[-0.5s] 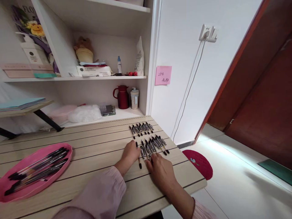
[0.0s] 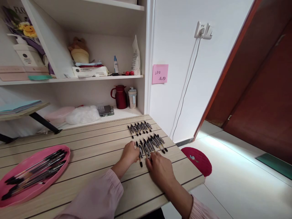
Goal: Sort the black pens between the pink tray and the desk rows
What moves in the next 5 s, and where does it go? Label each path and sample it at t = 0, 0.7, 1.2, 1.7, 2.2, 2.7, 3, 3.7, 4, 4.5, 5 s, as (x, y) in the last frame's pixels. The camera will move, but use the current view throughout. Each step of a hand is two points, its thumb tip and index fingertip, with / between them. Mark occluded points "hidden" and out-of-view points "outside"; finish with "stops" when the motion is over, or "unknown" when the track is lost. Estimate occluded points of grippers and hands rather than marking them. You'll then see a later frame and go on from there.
black pen: hidden hidden hidden hidden (84, 165) (109, 159) (113, 156) (111, 154) stops
clear and black pen cap: hidden hidden hidden hidden (91, 144) (116, 138) (131, 124) (124, 130) (126, 132) stops
right hand: (149, 158)/(151, 161) (154, 164)/(157, 169) (155, 167)/(157, 174) (154, 168)/(156, 175) (126, 159)/(126, 163) (118, 128)/(117, 131) (130, 116)/(130, 119) (127, 133)/(125, 130) (129, 129)/(128, 128) (131, 136)/(133, 134) (129, 134)/(131, 134)

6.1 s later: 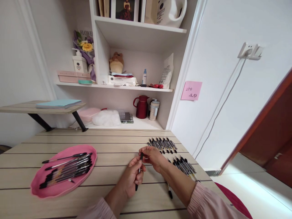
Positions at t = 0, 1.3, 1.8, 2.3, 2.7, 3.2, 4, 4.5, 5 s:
black pen: (139, 170) (139, 170) (139, 170) (139, 169) (144, 159) (148, 149) (148, 146) stops
left hand: (144, 161)/(144, 159) (143, 161)/(144, 158) (143, 161)/(145, 159) (143, 161)/(143, 156) (146, 152)/(147, 154) (149, 144)/(146, 142) (150, 142)/(147, 139) (150, 143)/(150, 143) (153, 150)/(154, 151)
right hand: (141, 147)/(142, 152) (158, 151)/(155, 149) (155, 151)/(154, 152) (163, 156)/(162, 159) (164, 200)/(162, 204) (168, 196)/(168, 200) (168, 194)/(172, 204) (170, 192)/(172, 201) (171, 195)/(170, 200)

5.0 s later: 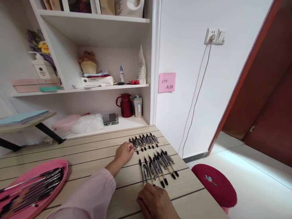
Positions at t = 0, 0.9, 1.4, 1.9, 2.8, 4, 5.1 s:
left hand: (131, 151)/(133, 152) (107, 166)/(110, 166) (108, 166)/(111, 166) (107, 166)/(111, 166) (107, 167)/(111, 167) (56, 165)/(58, 166) (42, 191)/(47, 190)
right hand: (141, 197)/(141, 203) (137, 150)/(136, 151) (137, 151)/(135, 151) (138, 147)/(138, 148) (141, 148)/(140, 147) (151, 214)/outside (150, 218)/outside

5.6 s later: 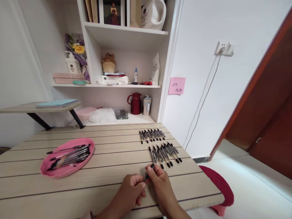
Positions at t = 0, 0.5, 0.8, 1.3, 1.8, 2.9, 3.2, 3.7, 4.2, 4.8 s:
black pen: (145, 178) (143, 182) (142, 184) (134, 163) (135, 163) (131, 160) (131, 160) (131, 161) (129, 159) (129, 158)
clear and black pen cap: (150, 170) (151, 172) (158, 164) (151, 171) (136, 180) (139, 161) hidden hidden hidden hidden
left hand: (146, 185)/(145, 190) (146, 185)/(152, 187) (144, 185)/(149, 186) (139, 158)/(142, 157) (140, 158)/(143, 157) (136, 154)/(138, 153) (136, 155)/(139, 154) (136, 155)/(138, 154) (134, 152)/(136, 151) (134, 152)/(135, 150)
right hand: (148, 166)/(146, 171) (152, 169)/(148, 170) (160, 161)/(157, 158) (155, 166)/(154, 166) (137, 183)/(136, 178) (145, 172)/(140, 170) (145, 161)/(144, 161) (145, 156)/(145, 156) (145, 150)/(144, 150) (146, 153)/(146, 155)

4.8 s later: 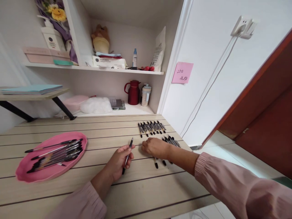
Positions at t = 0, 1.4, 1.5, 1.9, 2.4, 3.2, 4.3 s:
black pen: (127, 156) (131, 160) (132, 160) (132, 160) (131, 163) (130, 163) (129, 161)
left hand: (133, 149)/(135, 146) (138, 155)/(139, 151) (139, 156)/(140, 152) (138, 151)/(139, 155) (138, 152)/(138, 156) (137, 151)/(137, 156) (135, 150)/(137, 153)
right hand: (147, 149)/(146, 151) (146, 145)/(147, 149) (142, 143)/(143, 147) (140, 142)/(140, 146) (140, 143)/(140, 147) (138, 144)/(137, 145) (145, 165)/(143, 164)

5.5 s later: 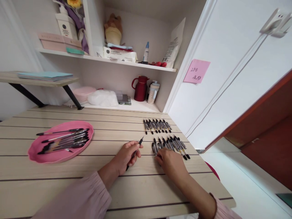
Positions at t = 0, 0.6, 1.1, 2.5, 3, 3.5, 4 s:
black pen: (134, 153) (135, 153) (139, 155) (153, 151) stops
left hand: (140, 145)/(142, 147) (141, 145)/(142, 148) (143, 145)/(143, 148) (133, 136)/(132, 132) unknown
right hand: (159, 156)/(161, 160) (159, 154)/(161, 157) (169, 175)/(168, 180) (173, 178)/(170, 184) stops

